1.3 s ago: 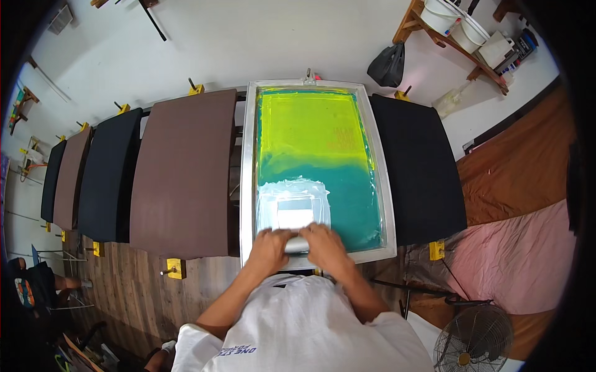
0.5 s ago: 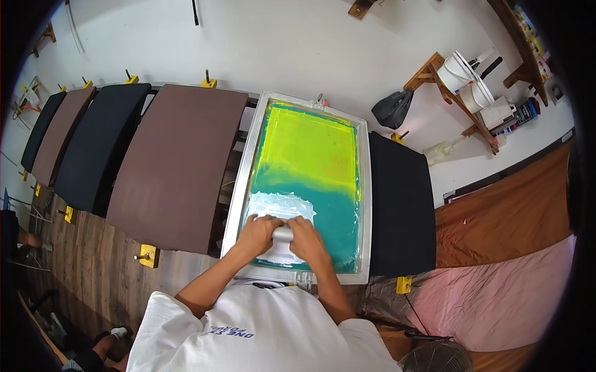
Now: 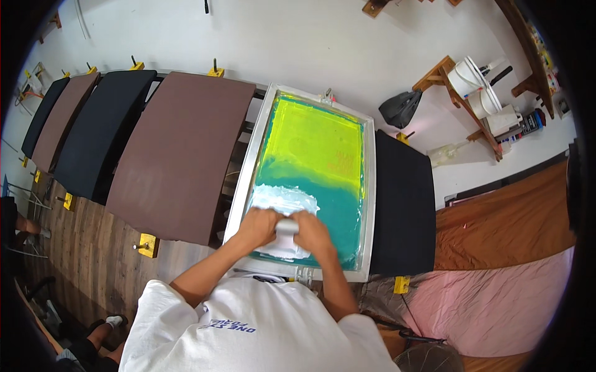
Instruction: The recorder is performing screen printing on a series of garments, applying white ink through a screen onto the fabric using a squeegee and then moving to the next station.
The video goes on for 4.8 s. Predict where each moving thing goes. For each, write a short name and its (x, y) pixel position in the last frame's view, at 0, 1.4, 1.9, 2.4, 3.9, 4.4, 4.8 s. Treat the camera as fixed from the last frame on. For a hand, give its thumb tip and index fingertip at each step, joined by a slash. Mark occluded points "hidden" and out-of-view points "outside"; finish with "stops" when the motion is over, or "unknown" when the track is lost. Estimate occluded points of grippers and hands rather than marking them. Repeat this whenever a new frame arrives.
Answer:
metal-handled squeegee: (287, 227) (279, 232) (280, 239) (284, 232) (282, 228) (286, 232) (280, 253)
left hand: (272, 228)/(281, 221) (264, 237)/(277, 226) (263, 241)/(277, 230) (268, 233)/(283, 222) (264, 228)/(280, 218) (270, 232)/(278, 225) (263, 256)/(278, 242)
right hand: (299, 232)/(292, 220) (292, 237)/(288, 230) (292, 245)/(287, 231) (296, 239)/(289, 224) (294, 234)/(288, 221) (298, 239)/(291, 230) (291, 261)/(287, 242)

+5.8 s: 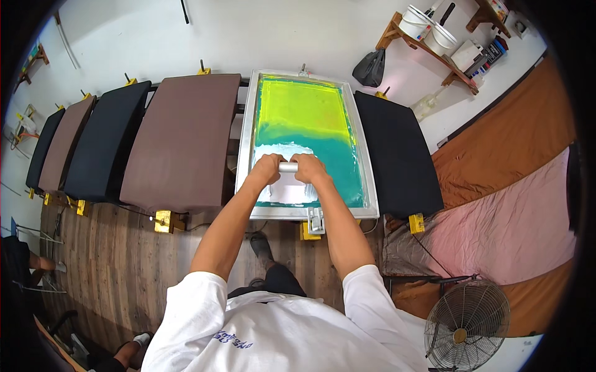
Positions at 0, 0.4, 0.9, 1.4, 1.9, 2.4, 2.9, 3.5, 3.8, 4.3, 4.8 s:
metal-handled squeegee: (288, 167) (288, 182) (291, 200) (291, 210) stops
aluminium printing screen with green and yellow mesh: (304, 139) (304, 139) (304, 139) (304, 139) (304, 139) (304, 141) (303, 141) (302, 130) (272, 116) (195, 120) (181, 133)
left hand: (273, 171)/(284, 164) (274, 183)/(284, 176) (276, 202)/(286, 191) (287, 231)/(285, 200) (238, 186)/(224, 180) (235, 184)/(234, 203) (236, 183)/(236, 202) (226, 172)/(231, 191) (181, 161)/(191, 178) (119, 160)/(130, 172) (113, 167)/(123, 178)
right hand: (301, 174)/(292, 164) (302, 188)/(292, 178) (303, 206)/(295, 190) (303, 230)/(301, 201) (369, 204)/(376, 198) (373, 190)/(372, 202) (375, 188)/(374, 201) (387, 185)/(380, 200) (364, 177)/(355, 189) (276, 169)/(276, 187) (255, 178)/(256, 195)

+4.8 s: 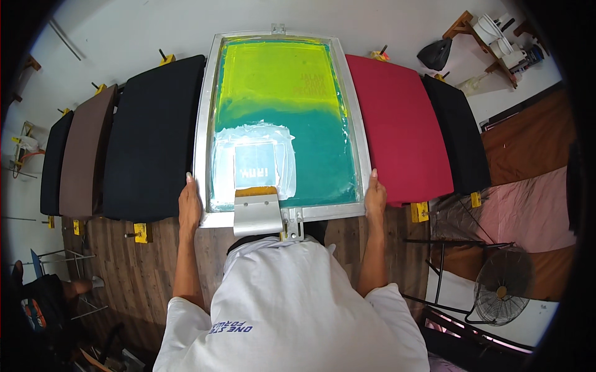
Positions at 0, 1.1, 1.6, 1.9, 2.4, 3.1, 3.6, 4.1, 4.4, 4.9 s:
metal-handled squeegee: (257, 212) (257, 212) (257, 212) (262, 209) (268, 198) (255, 153) (251, 195) (275, 155) (279, 165) (285, 190)
left hand: (190, 176)/(196, 184) (198, 182)/(208, 190) (203, 183)/(205, 187) (251, 235)/(238, 196) (247, 209)/(255, 191) (229, 159)/(236, 154) (228, 198)/(235, 187) (250, 164)/(256, 159) (254, 170)/(262, 162) (253, 194)/(262, 188)
right hand: (376, 170)/(366, 183) (370, 173)/(362, 185) (366, 172)/(364, 180) (313, 202)/(323, 180) (275, 204)/(271, 195) (262, 158)/(256, 150) (260, 193)/(253, 185) (284, 161)/(277, 155) (287, 167)/(279, 159) (289, 194)/(283, 188)

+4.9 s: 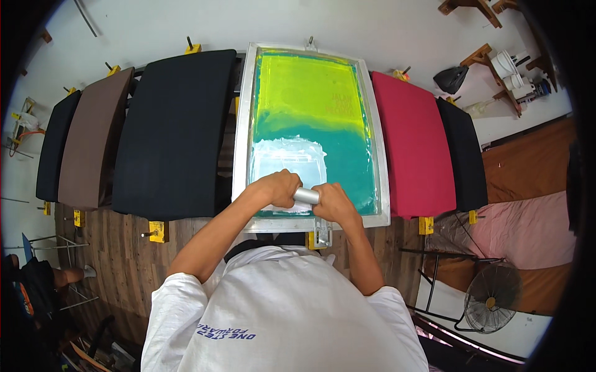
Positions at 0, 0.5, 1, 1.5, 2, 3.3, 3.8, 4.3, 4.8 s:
metal-handled squeegee: (306, 197) (285, 181) (283, 193) (290, 199) (290, 176) (294, 189) (290, 174) (289, 186) (285, 200)
left hand: (285, 200)/(293, 195) (274, 186)/(293, 173) (266, 203)/(281, 182) (281, 206)/(292, 188) (275, 183)/(288, 170) (280, 191)/(295, 180) (276, 183)/(286, 169) (275, 194)/(286, 182) (274, 207)/(286, 192)
right hand: (319, 202)/(313, 197) (303, 188)/(302, 176) (299, 201)/(288, 184) (308, 211)/(297, 192) (306, 181)/(298, 171) (309, 194)/(303, 183) (305, 179)/(297, 170) (306, 193)/(298, 183) (304, 205)/(295, 191)

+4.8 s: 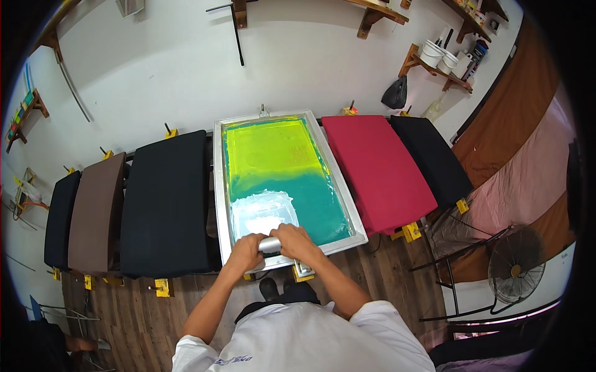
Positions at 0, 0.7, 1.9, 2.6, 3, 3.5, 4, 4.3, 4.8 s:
metal-handled squeegee: (269, 246) (265, 234) (277, 239) (265, 227) (274, 250) (255, 211) (271, 252) (252, 210) (246, 225)
left hand: (258, 251)/(265, 237) (253, 240)/(261, 228) (265, 242)/(275, 230) (252, 233)/(262, 220) (259, 259)/(266, 240) (243, 219)/(253, 205) (256, 258)/(265, 243) (240, 218)/(248, 208) (232, 233)/(240, 219)
right hand: (284, 244)/(273, 234) (279, 234)/(271, 228) (292, 239)/(283, 230) (278, 228)/(269, 220) (287, 250)/(274, 239) (269, 211)/(261, 204) (285, 249)/(273, 241) (266, 212)/(259, 206) (260, 225)/(250, 219)

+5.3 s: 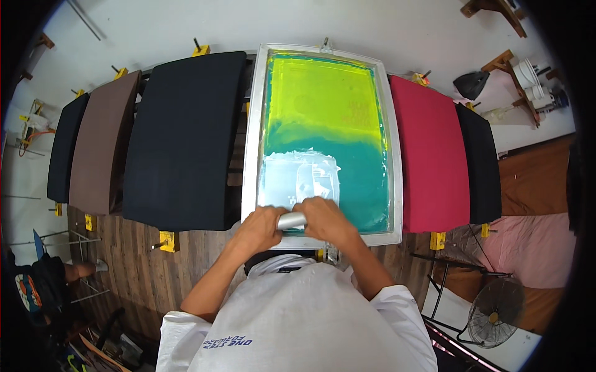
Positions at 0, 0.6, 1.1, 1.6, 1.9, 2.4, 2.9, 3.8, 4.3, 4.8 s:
metal-handled squeegee: (292, 220) (315, 177) (316, 227) (313, 183) (304, 174) (303, 221) (299, 218) (311, 219) (306, 210) (308, 194)
left hand: (276, 229)/(288, 214) (296, 181)/(310, 170) (295, 225)/(310, 216) (291, 188)/(302, 181) (286, 180)/(298, 172) (285, 227)/(301, 209) (280, 232)/(293, 210) (292, 222)/(306, 207) (287, 226)/(296, 202) (290, 199)/(307, 183)
right hand: (311, 221)/(298, 213) (330, 180)/(321, 169) (326, 235)/(321, 217) (326, 193)/(317, 181) (322, 182)/(312, 171) (320, 223)/(309, 210) (314, 222)/(303, 209) (324, 223)/(314, 207) (321, 212)/(307, 200) (326, 197)/(317, 185)

